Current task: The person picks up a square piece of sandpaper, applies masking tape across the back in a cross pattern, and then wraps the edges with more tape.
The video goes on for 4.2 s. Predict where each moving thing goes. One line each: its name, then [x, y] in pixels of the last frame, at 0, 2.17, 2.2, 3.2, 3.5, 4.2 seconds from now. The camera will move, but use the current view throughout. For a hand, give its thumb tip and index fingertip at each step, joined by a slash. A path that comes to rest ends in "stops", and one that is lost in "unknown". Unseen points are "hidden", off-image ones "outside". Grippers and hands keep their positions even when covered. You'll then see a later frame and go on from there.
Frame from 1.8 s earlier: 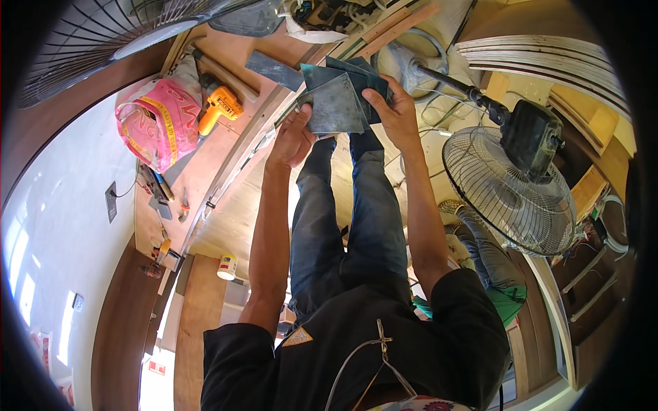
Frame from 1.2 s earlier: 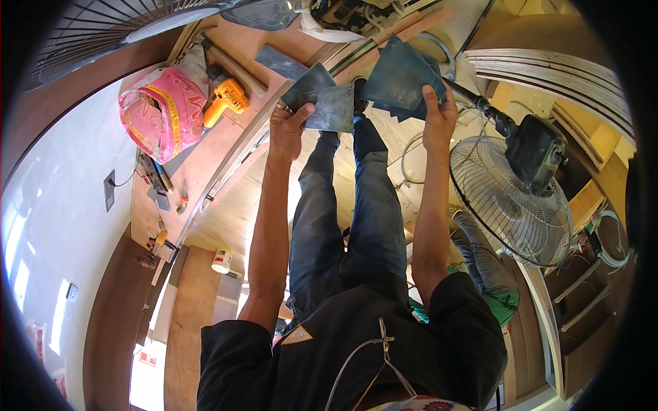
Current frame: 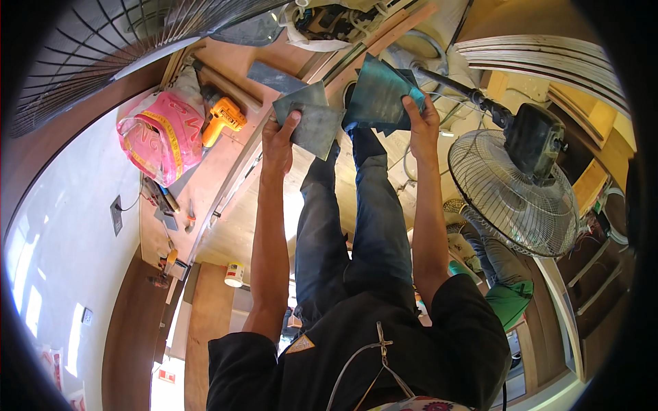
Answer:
stack of dark blue-gray square sheets: [311, 118] [319, 141] [324, 139] [329, 143] [335, 143] [331, 149]
left hand: [297, 113]/[295, 103] [300, 134]/[313, 135] [305, 130]/[317, 132] [314, 136]/[324, 132] [317, 135]/[326, 135] [313, 141]/[323, 143]

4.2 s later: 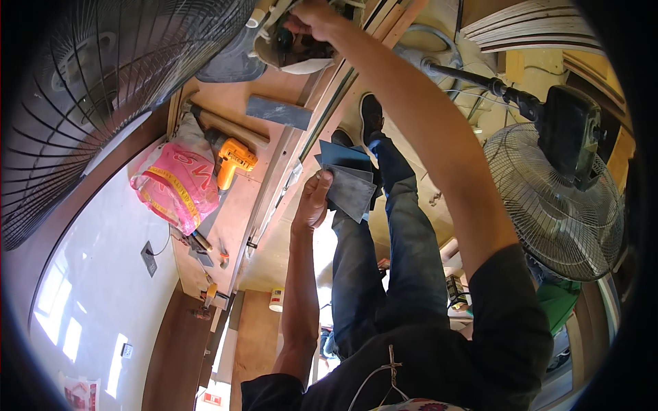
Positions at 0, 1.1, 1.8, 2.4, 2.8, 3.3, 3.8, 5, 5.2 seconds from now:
stack of dark blue-gray square sheets: [347, 180] [343, 175] [336, 166] [343, 134] [337, 128] [333, 122] [339, 127] [309, 138] [318, 140]
worn gray square sheet: hidden hidden [380, 25] [374, 95] [369, 139] [380, 133] [364, 148] [335, 41] [322, 35]
left hand: [326, 173]/[338, 174] [324, 168]/[334, 170] [317, 160]/[328, 162] [319, 130]/[331, 131] [316, 123]/[336, 123] [317, 127]/[322, 117] [330, 137]/[338, 130] [299, 144]/[299, 131] [313, 144]/[315, 132]
right hand: [285, 1]/[282, 5] [341, 34]/[347, 29] [409, 19]/[407, 17] [403, 73]/[400, 69] [390, 119]/[395, 106] [407, 139]/[413, 122] [384, 146]/[384, 135] [363, 38]/[366, 39] [341, 17]/[348, 17]

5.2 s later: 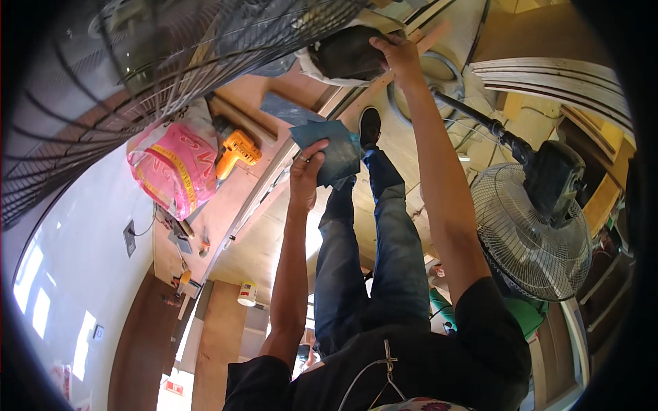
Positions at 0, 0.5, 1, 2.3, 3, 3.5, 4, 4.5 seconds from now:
stack of dark blue-gray square sheets: [328, 151] [333, 157] [342, 144] [340, 165] [352, 194] [363, 226] [368, 274] [369, 301]
left hand: [322, 155]/[326, 144] [325, 162]/[329, 151] [343, 156]/[304, 121] [311, 164]/[318, 166] [332, 188]/[338, 170] [327, 226]/[333, 212] [314, 270]/[322, 255] [311, 305]/[323, 293]
right hand: [370, 40]/[374, 40] [382, 51]/[384, 39] [363, 149]/[369, 148] [444, 153]/[439, 146] [378, 195]/[376, 180] [402, 222]/[391, 208] [405, 277]/[400, 254] [412, 294]/[409, 273]

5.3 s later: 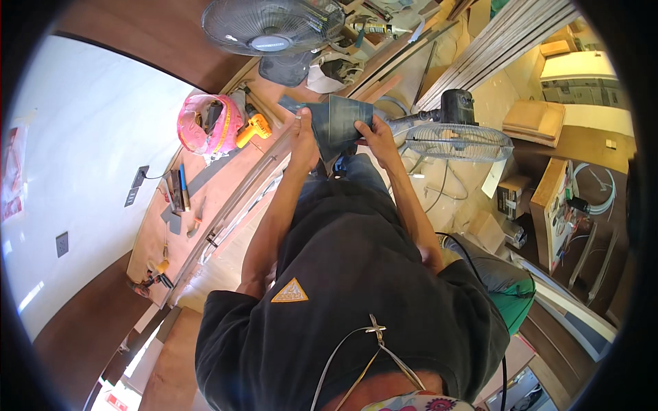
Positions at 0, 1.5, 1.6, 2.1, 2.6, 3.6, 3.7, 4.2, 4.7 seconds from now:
stack of dark blue-gray square sheets: [338, 124] [361, 144] [373, 141] [485, 194] [520, 229] [519, 211] [516, 210] [509, 204] [488, 215]
left hand: [305, 108]/[318, 106] [356, 135]/[354, 128] [371, 130]/[367, 124] [474, 168]/[472, 166] [513, 222]/[514, 208] [526, 206]/[525, 190] [523, 207]/[523, 191] [513, 200]/[510, 183] [491, 214]/[486, 192]
right hand: [357, 122]/[355, 116] [387, 137]/[392, 124] [388, 133]/[393, 117] [476, 226]/[529, 193] [503, 253]/[548, 232] [524, 229]/[528, 209] [519, 221]/[520, 214] [516, 215]/[525, 204] [498, 214]/[497, 205]

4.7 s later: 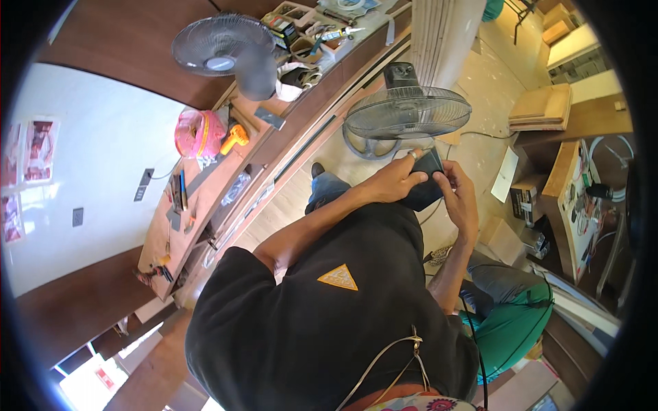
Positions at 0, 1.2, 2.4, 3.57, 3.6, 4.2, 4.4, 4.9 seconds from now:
stack of dark blue-gray square sheets: [423, 180] [423, 86] [395, 101] [541, 253] [543, 258] [565, 213] [579, 175] [584, 146]
left hand: [425, 177]/[420, 155] [408, 86]/[404, 76] [386, 103]/[395, 100] [539, 238]/[534, 244] [541, 242]/[535, 250] [568, 205]/[566, 212] [581, 170]/[580, 176] [585, 143]/[584, 146]
right hand: [435, 175]/[434, 166] [439, 83]/[453, 91] [400, 83]/[407, 85] [527, 260]/[565, 257] [529, 263]/[567, 263] [574, 234]/[574, 233] [563, 218]/[563, 225] [564, 214]/[572, 221]

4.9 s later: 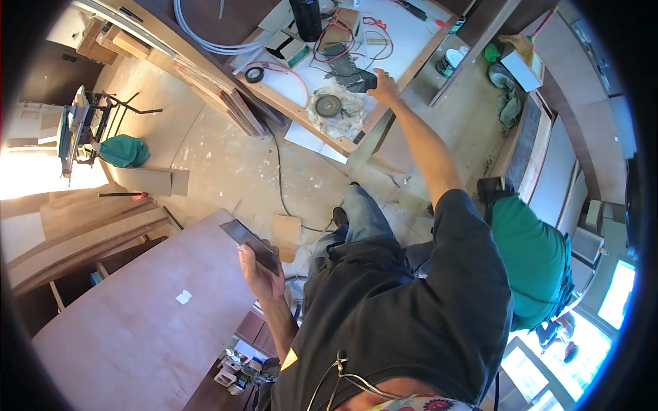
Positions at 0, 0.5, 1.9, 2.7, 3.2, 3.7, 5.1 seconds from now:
stack of dark blue-gray square sheets: [252, 246] [238, 157] [317, 149] [397, 254] [411, 373] [389, 405] outside
worn gray square sheet: [361, 81] [361, 89] [413, 159] [457, 379] outside outside [278, 367]
left hand: [245, 248]/[251, 243] [229, 162]/[237, 153] [309, 145]/[321, 140] [405, 254]/[416, 244] [417, 376]/[425, 373] [392, 408]/[393, 408] outside
right hand: [367, 93]/[375, 69] [368, 98]/[377, 82] [413, 187]/[414, 167] [449, 370]/[461, 358] outside outside [281, 362]/[281, 359]

